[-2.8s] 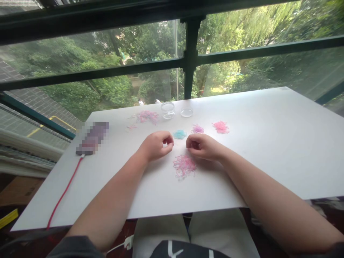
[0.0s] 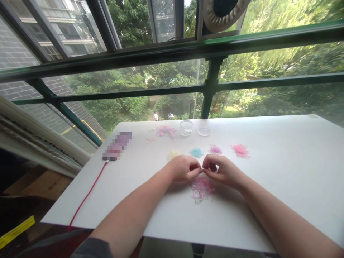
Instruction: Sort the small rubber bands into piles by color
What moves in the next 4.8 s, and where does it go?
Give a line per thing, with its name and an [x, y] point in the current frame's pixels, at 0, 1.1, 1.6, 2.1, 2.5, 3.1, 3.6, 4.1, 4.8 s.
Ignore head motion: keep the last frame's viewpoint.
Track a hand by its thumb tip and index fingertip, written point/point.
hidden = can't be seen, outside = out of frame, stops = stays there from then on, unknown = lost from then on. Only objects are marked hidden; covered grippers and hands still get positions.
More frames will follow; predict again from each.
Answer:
left hand: [199, 172]/[199, 173] [199, 166]/[199, 170] [199, 167]/[199, 172] [199, 166]/[200, 166] [198, 166]/[200, 164] [198, 166]/[200, 168] stops
right hand: [206, 171]/[207, 172] [208, 168]/[205, 164] [208, 167]/[207, 169] stops

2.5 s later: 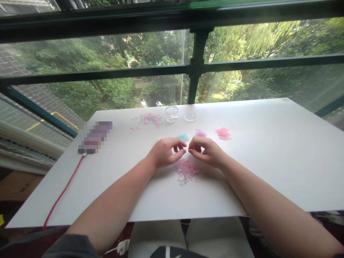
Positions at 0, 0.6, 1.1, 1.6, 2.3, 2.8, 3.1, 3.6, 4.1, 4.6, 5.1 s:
pinkish-purple rubber band: [188, 149] [187, 149] [187, 149] [187, 149] [187, 149] [188, 147] [189, 145] [207, 133] [202, 134] hidden hidden
left hand: [183, 151]/[185, 149] [183, 152]/[185, 153] [183, 152]/[184, 153] [182, 151]/[183, 151] [181, 151]/[183, 152] [180, 150]/[181, 151] [179, 149]/[180, 150] [179, 153]/[181, 155] [180, 155]/[182, 157] [184, 163]/[184, 157] [183, 162]/[186, 160]
right hand: [192, 151]/[192, 153] [192, 152]/[192, 152] [193, 152]/[192, 153] [194, 152]/[193, 153] [194, 151]/[194, 152] [197, 149]/[196, 150] [199, 146]/[199, 148] [211, 135]/[208, 136] [205, 134]/[204, 135] [205, 140]/[199, 140] [194, 162]/[193, 157]

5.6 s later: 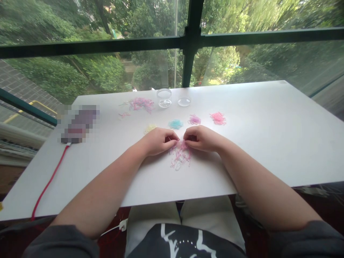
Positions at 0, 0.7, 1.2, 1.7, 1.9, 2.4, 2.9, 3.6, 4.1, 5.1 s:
left hand: [176, 143]/[178, 143] [173, 140]/[179, 141] [166, 139]/[179, 136] [155, 131]/[163, 130] [155, 143]/[160, 143] [168, 142]/[173, 143] [172, 142]/[174, 144] [178, 139]/[178, 139] [176, 137]/[176, 138] [175, 136]/[177, 137]
right hand: [189, 143]/[187, 144] [189, 139]/[188, 140] [192, 138]/[185, 138] [195, 138]/[185, 138] [192, 137]/[185, 138] [191, 131]/[187, 133] [186, 136]/[183, 137] [182, 136]/[183, 138] [188, 141]/[186, 141] [186, 136]/[186, 137]

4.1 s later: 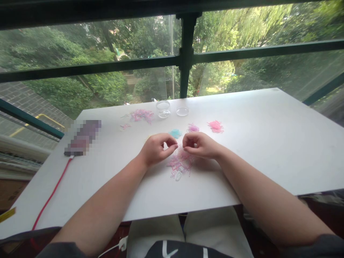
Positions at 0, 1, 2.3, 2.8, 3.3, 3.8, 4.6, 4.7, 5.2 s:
purple rubber band: [181, 147] [180, 144] [200, 128] [196, 129] hidden hidden hidden hidden hidden
left hand: [176, 147]/[176, 147] [175, 146]/[177, 146] [171, 144]/[169, 143] [169, 146]/[169, 147] [170, 141]/[169, 144] [175, 146]/[174, 149] [175, 144]/[174, 148] [173, 142]/[176, 146] [176, 147]/[177, 150]
right hand: [187, 150]/[186, 150] [185, 145]/[185, 147] [204, 129]/[201, 130] [200, 128]/[198, 130] [200, 127]/[195, 127] [181, 149]/[182, 151] [186, 146]/[181, 148] stops

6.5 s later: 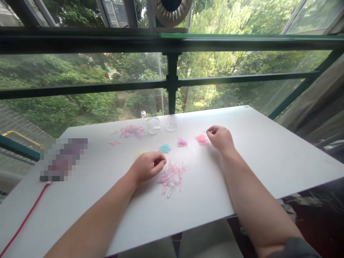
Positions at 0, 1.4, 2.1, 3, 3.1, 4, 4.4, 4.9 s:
left hand: [164, 162]/[163, 166] [170, 173]/[172, 166] [169, 170]/[169, 169] [169, 167]/[169, 166] stops
right hand: [209, 133]/[206, 134] [186, 165]/[183, 168] [182, 161]/[182, 161] [175, 165]/[176, 164] [175, 165]/[175, 164] [174, 161]/[174, 163] [174, 166]/[175, 163] [175, 162]/[174, 164]

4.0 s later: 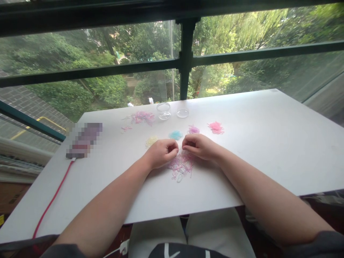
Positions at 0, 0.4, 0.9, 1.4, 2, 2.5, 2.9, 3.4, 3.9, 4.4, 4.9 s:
purple rubber band: [180, 149] [180, 150] [180, 149] [181, 148] [183, 147] [197, 133] [196, 132] hidden hidden hidden hidden
left hand: [176, 151]/[177, 154] [177, 151]/[177, 154] [177, 152]/[177, 154] [177, 151]/[177, 153] [177, 150]/[176, 153] [176, 150]/[175, 154] [176, 150]/[175, 154] [177, 152]/[180, 150] [180, 158]/[182, 156] [179, 159]/[181, 160] [181, 157]/[182, 151]
right hand: [185, 148]/[185, 150] [184, 153]/[186, 150] [186, 149]/[185, 151] [187, 148]/[187, 150] [187, 148]/[187, 150] [200, 133]/[199, 136] [199, 133]/[200, 135] [192, 145]/[192, 147] [191, 151]/[185, 151] [191, 150]/[188, 152] [191, 149]/[188, 151]

